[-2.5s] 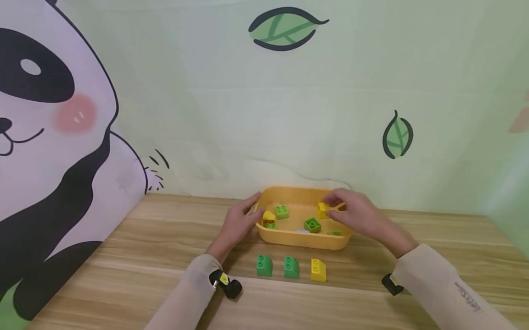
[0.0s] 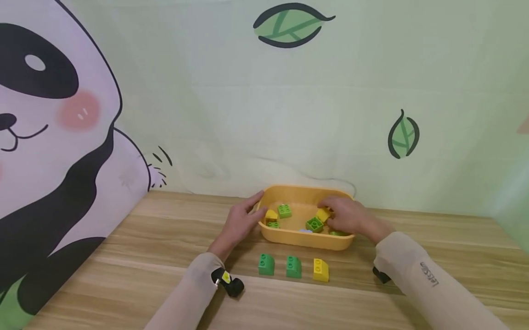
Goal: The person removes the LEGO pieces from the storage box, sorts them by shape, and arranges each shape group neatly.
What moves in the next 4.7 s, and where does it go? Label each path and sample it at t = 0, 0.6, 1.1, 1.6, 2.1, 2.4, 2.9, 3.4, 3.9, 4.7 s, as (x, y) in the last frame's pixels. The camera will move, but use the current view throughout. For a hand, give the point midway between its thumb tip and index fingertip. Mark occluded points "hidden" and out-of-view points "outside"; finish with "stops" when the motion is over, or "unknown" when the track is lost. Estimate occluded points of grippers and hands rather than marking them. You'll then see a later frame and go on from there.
yellow curved LEGO brick: (323, 214) (325, 208) (326, 207) (333, 213) (342, 221) (344, 225) (349, 237) (346, 255) (347, 266) (348, 272)
right hand: (315, 211) (316, 208) (316, 205) (324, 211) (332, 218) (335, 221) (339, 233) (336, 248) (337, 259) (338, 266)

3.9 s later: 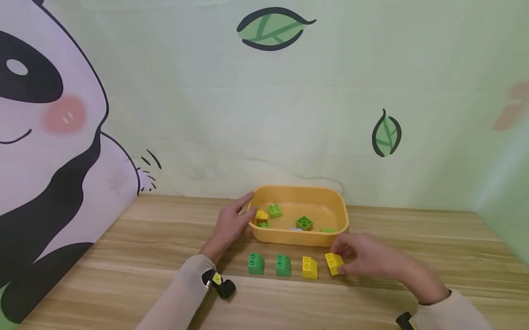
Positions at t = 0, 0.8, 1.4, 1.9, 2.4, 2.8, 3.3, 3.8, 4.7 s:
right hand: (325, 257) (326, 263) (326, 265) (326, 265) (330, 259) (324, 244) (308, 222) (289, 209) (271, 203)

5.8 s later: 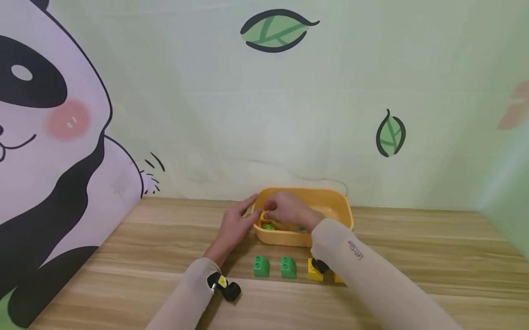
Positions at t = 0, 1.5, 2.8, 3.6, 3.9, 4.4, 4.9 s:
yellow curved LEGO brick: (265, 216) (270, 217) (298, 224) (326, 232) (334, 235) (342, 237) (353, 244)
right hand: (261, 210) (267, 213) (292, 221) (317, 229) (324, 230) (331, 233) (342, 238)

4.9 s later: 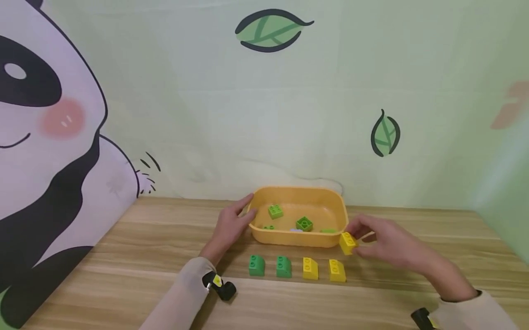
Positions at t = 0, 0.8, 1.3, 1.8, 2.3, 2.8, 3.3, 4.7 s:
yellow curved LEGO brick: (348, 243) (357, 258) (360, 268) (361, 270) stops
right hand: (337, 238) (347, 251) (349, 261) (349, 263) (350, 263) (349, 264) (348, 252) (307, 212)

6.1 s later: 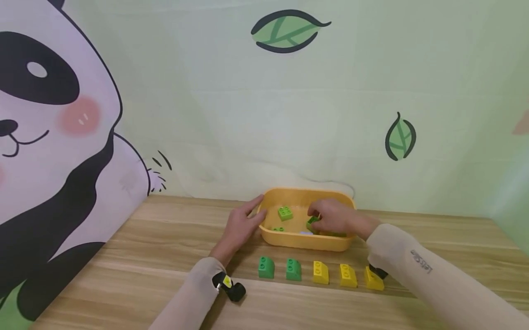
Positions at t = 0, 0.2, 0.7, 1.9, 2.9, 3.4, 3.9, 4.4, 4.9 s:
lime green square LEGO brick: (313, 224) (314, 222) (318, 213) (298, 229) (288, 252) (274, 277) (265, 292) (264, 300) (263, 301)
right hand: (302, 218) (302, 217) (306, 208) (292, 223) (284, 245) (271, 269) (261, 282) (260, 289) (262, 292)

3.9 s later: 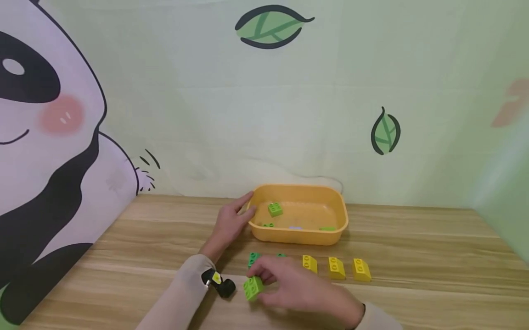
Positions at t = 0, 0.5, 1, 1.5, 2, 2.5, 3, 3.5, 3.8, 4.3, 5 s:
right hand: (250, 278) (250, 285) (252, 288) (250, 288) (248, 288) (247, 288) (249, 252) (257, 216) (263, 204) (267, 202) (269, 206)

